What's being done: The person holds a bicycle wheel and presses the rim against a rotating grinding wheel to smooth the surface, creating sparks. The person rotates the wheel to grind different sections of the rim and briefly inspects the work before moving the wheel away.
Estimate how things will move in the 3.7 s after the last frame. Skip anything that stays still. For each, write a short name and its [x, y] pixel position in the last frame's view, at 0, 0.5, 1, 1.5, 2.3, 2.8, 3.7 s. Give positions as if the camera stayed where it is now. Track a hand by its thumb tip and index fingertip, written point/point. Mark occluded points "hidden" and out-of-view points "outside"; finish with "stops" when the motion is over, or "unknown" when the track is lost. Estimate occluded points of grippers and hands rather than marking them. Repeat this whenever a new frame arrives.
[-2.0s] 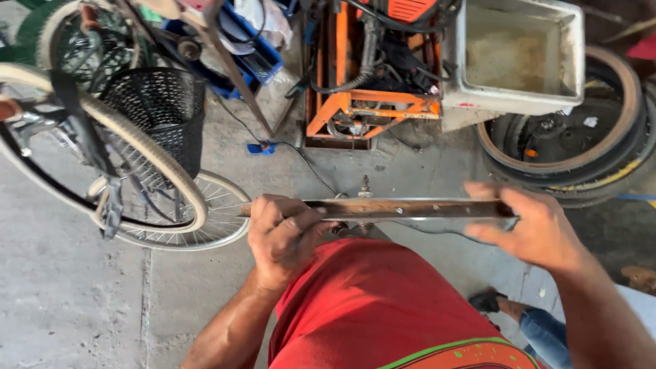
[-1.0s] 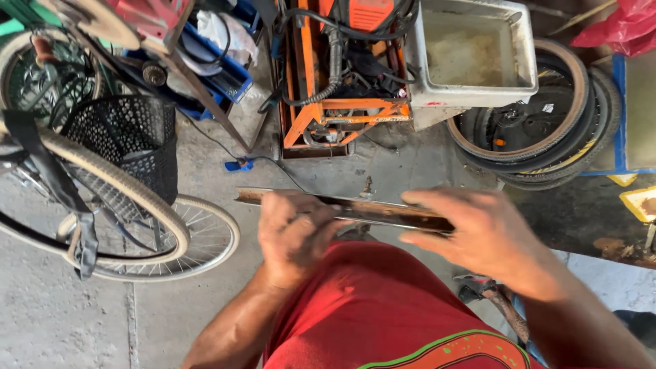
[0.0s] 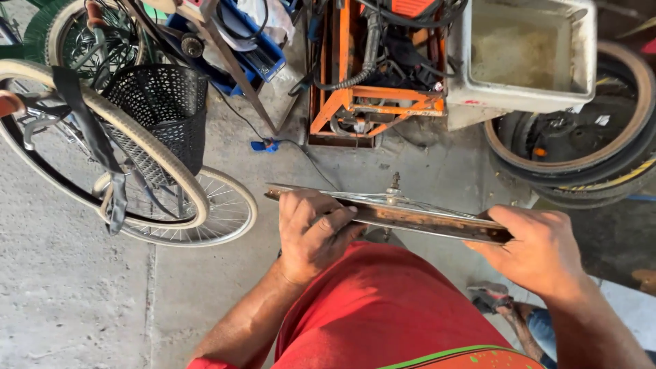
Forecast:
bare bicycle wheel with rusty rim: [392, 213] [480, 227] [508, 223] [545, 220] [524, 209] [564, 212] [464, 208]
left hand: [366, 219]/[352, 211] [452, 235]/[439, 230] [449, 226]/[445, 228] [503, 224]/[513, 224] [484, 211]/[478, 206] [522, 220]/[526, 214] [311, 211]/[308, 211]
right hand: [467, 241]/[496, 227] [522, 250]/[528, 212] [555, 225]/[586, 225] [553, 231]/[573, 221] [573, 220]/[579, 219] [577, 223]/[599, 215] [467, 221]/[474, 227]

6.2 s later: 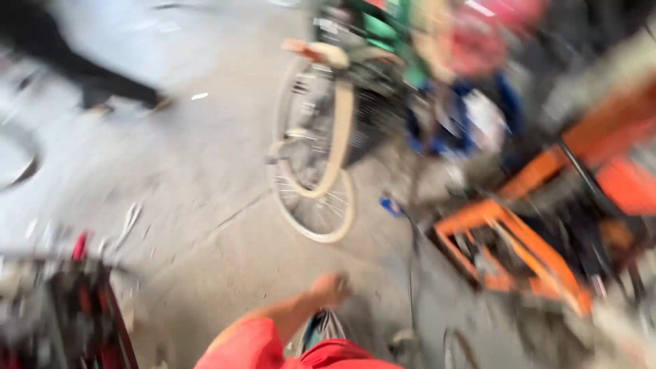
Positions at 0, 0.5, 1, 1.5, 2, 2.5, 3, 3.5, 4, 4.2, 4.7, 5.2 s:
bare bicycle wheel with rusty rim: hidden hidden [260, 210] [172, 194] [167, 196] [156, 220] [195, 176] [173, 195] [195, 167] [185, 166] [175, 190] [132, 189]
small round metal tool: hidden hidden hidden [34, 221] [40, 229] [174, 254] [154, 183] [168, 192] [184, 201] [172, 176] [157, 197] [127, 205]
left hand: [351, 289]/[343, 288] [303, 330]/[285, 349] [206, 300]/[206, 306] [63, 225]/[39, 219] [51, 223]/[36, 228] [179, 250]/[191, 242] [156, 185]/[160, 189] [181, 211]/[179, 207] [182, 190]/[195, 195] [173, 175]/[179, 177] [154, 197]/[159, 191] [130, 201]/[134, 200]

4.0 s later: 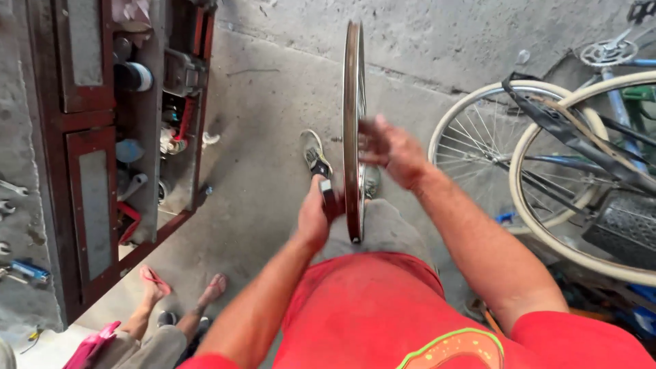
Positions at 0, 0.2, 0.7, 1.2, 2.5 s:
bare bicycle wheel with rusty rim: [355, 138] [336, 125] [281, 128] [251, 145] [206, 110]
small round metal tool: [329, 195] [313, 138] [264, 146] [238, 171] hidden
left hand: [330, 175]/[347, 192] [318, 141]/[328, 149] [263, 148]/[265, 133] [250, 173]/[247, 162] [218, 137]/[219, 143]
right hand: [384, 116]/[358, 122] [350, 151]/[350, 149] [295, 162]/[305, 158] [243, 163]/[254, 167] [226, 139]/[222, 131]

